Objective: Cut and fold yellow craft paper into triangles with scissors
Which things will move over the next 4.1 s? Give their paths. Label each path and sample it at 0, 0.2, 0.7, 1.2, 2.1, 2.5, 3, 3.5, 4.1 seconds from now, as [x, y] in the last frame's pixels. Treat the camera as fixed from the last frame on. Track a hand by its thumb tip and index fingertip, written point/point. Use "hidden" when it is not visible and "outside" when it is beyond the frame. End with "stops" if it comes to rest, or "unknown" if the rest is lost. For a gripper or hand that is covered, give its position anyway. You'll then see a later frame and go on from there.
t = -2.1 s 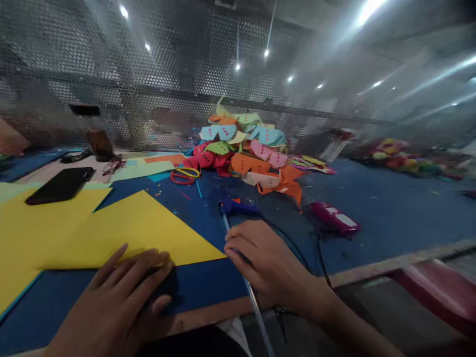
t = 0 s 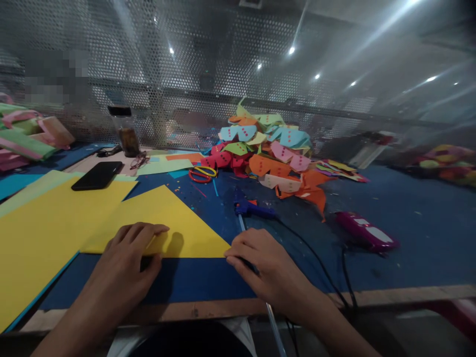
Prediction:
left hand: [158, 248]/[166, 231] [153, 249]/[162, 227] [142, 248]/[152, 224] [132, 247]/[141, 222] [110, 245]/[119, 223] [98, 244]/[107, 225] [88, 246]/[102, 226] [88, 244]/[101, 225] [84, 239]/[97, 225]

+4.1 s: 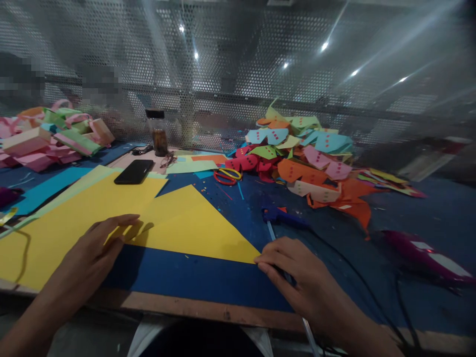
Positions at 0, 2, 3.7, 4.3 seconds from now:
left hand: [127, 231]/[136, 219] [175, 274]/[190, 254] unknown
right hand: [265, 263]/[257, 267] [274, 260]/[254, 257] [259, 263]/[251, 266] [231, 237]/[226, 239]

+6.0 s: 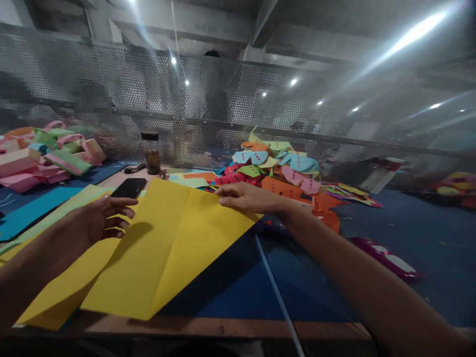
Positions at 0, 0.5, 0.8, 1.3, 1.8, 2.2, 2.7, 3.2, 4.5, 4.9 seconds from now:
yellow craft paper sheet: [170, 243] [171, 263] [182, 246] [187, 235] [189, 233] [191, 222] [193, 219] [192, 217] stops
left hand: [118, 196]/[134, 201] [178, 215]/[175, 212] [179, 205]/[172, 208] [175, 206]/[169, 201] [172, 207]/[170, 206] [172, 206]/[171, 203] [172, 205]/[171, 201] [171, 204]/[170, 200] [161, 199]/[168, 199] [160, 193]/[167, 197]
right hand: [218, 202]/[212, 202] [204, 211]/[196, 212] [215, 180]/[212, 165] [220, 224]/[216, 200] [220, 228]/[214, 224] [227, 214]/[221, 212] [228, 213]/[223, 210] [234, 209]/[223, 207] [242, 214]/[223, 205] [234, 206]/[224, 202]

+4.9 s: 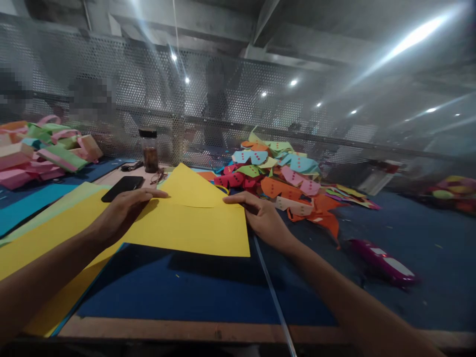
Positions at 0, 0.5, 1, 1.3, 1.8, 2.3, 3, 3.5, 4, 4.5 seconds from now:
yellow craft paper sheet: [190, 214] [198, 219] [172, 227] [168, 193] [186, 235] [199, 263] [188, 246] [182, 246] [182, 243] [181, 240]
left hand: [156, 192]/[165, 196] [168, 194]/[168, 177] [171, 180]/[172, 176] [159, 156]/[155, 153] [164, 207]/[165, 204] outside/[162, 292] [130, 279]/[131, 273] [121, 261]/[116, 257] unknown
right hand: [233, 206]/[223, 202] [205, 186]/[191, 188] [189, 176]/[162, 160] [228, 179]/[225, 173] [237, 206]/[230, 195] [233, 243]/[225, 233] [240, 264]/[222, 255] [218, 246]/[226, 256] unknown

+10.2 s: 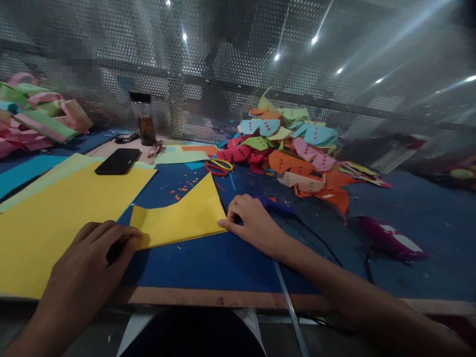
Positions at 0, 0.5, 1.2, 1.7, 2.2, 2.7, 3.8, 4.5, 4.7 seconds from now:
left hand: [136, 238]/[138, 238] [137, 238]/[138, 238] [138, 236]/[139, 231] [136, 244]/[145, 237] [148, 285]/[157, 243] [147, 282]/[158, 244] [171, 288]/[170, 247] [185, 287]/[178, 247] [186, 284]/[182, 245]

